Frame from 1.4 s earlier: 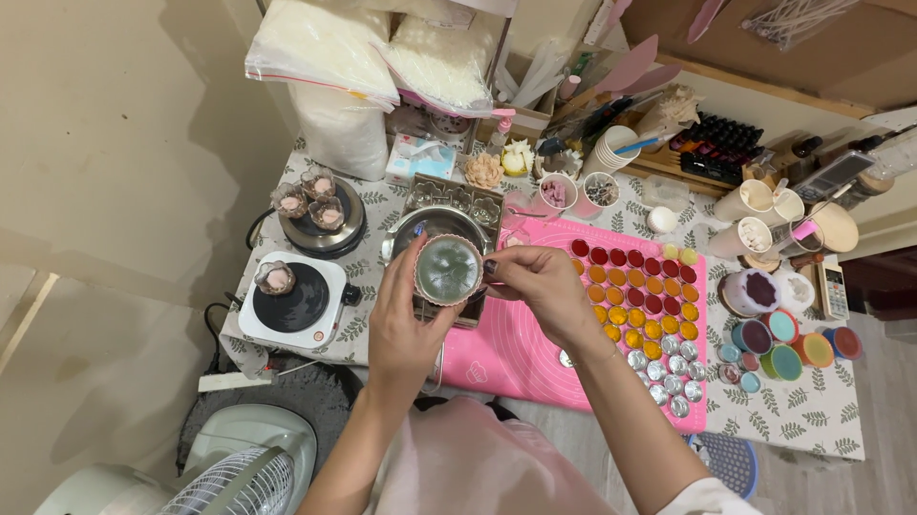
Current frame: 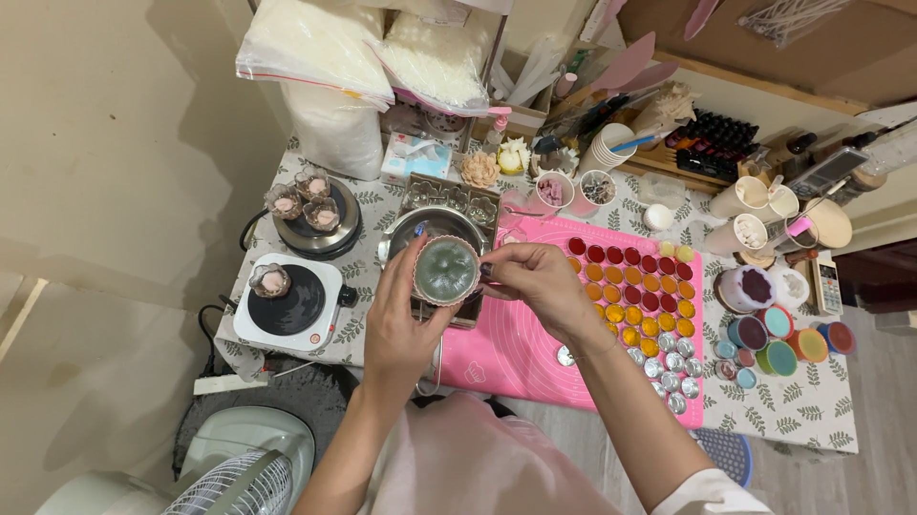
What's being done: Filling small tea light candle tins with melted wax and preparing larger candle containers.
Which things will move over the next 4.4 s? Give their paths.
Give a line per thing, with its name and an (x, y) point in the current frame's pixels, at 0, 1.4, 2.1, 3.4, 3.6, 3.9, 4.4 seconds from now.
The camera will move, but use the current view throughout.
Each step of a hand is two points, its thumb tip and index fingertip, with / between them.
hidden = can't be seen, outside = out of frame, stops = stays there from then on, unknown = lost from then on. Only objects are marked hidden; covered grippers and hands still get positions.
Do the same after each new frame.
pink silicone cupcake mold with green wax: (446, 270) (434, 269) (421, 268) (425, 278) (421, 277) (425, 271) (427, 283)
left hand: (456, 298)/(420, 235) (449, 304)/(432, 244) (444, 299)/(431, 258) (440, 310)/(433, 263) (436, 308)/(430, 259) (439, 307)/(430, 253) (444, 317)/(435, 262)
right hand: (494, 265)/(480, 265) (478, 272)/(467, 276) (464, 275)/(449, 280) (475, 274)/(460, 276) (475, 273)/(457, 275) (478, 269)/(461, 267) (471, 277)/(463, 285)

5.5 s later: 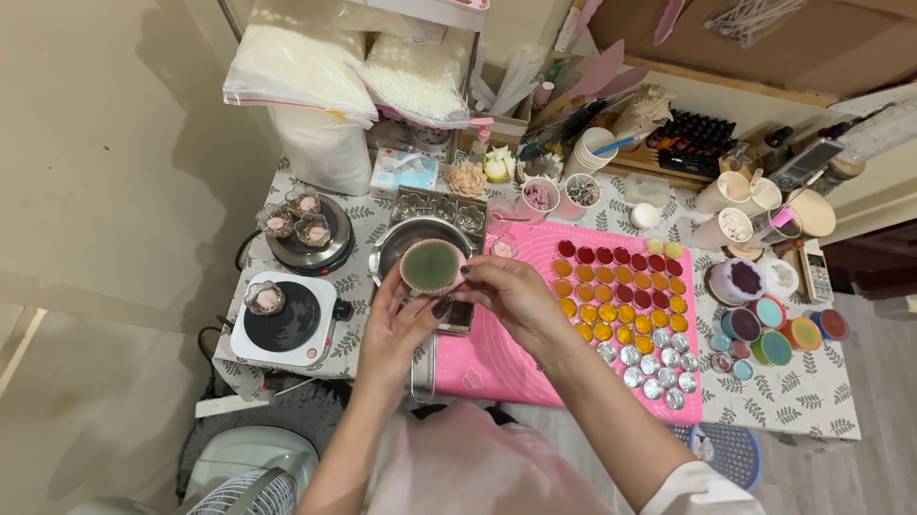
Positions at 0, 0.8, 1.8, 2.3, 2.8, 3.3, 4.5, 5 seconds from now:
pink silicone cupcake mold with green wax: (431, 267) (424, 269) (431, 270) (438, 269) (438, 267) (443, 265) (429, 289) (416, 278)
left hand: (439, 315)/(409, 261) (440, 298)/(431, 268) (419, 306)/(431, 276) (419, 306)/(421, 273) (418, 302)/(414, 266) (423, 297)/(419, 259) (434, 324)/(420, 273) (401, 294)/(419, 300)
right hand: (477, 269)/(466, 266) (456, 289)/(445, 287) (465, 282)/(450, 282) (474, 279)/(458, 281) (474, 276)/(459, 280) (480, 275)/(465, 279) (470, 290)/(456, 289) (436, 302)/(444, 263)

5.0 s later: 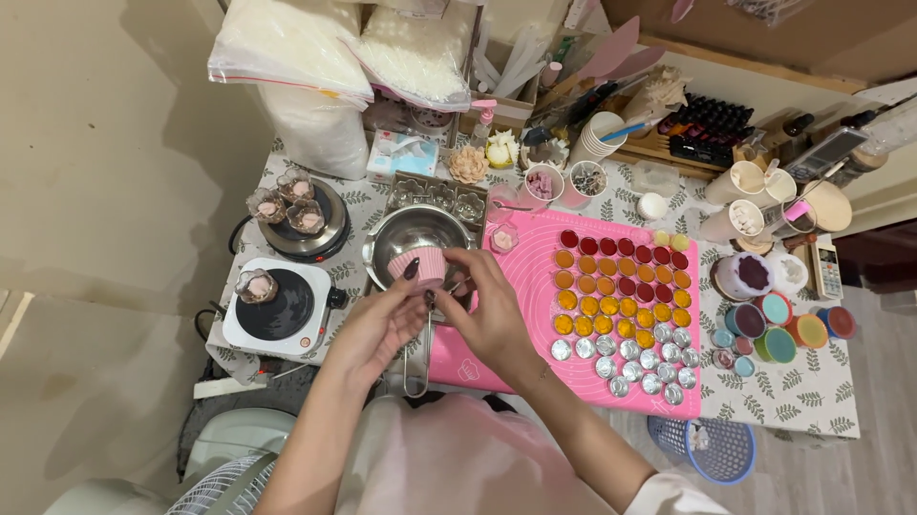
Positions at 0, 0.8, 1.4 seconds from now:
pink silicone cupcake mold with green wax: (418, 267) (415, 251) (421, 238)
left hand: (403, 283)/(421, 288) (409, 253)/(438, 259) (370, 288)/(392, 275)
right hand: (439, 295)/(448, 253) (416, 275)/(421, 230) (425, 253)/(434, 218)

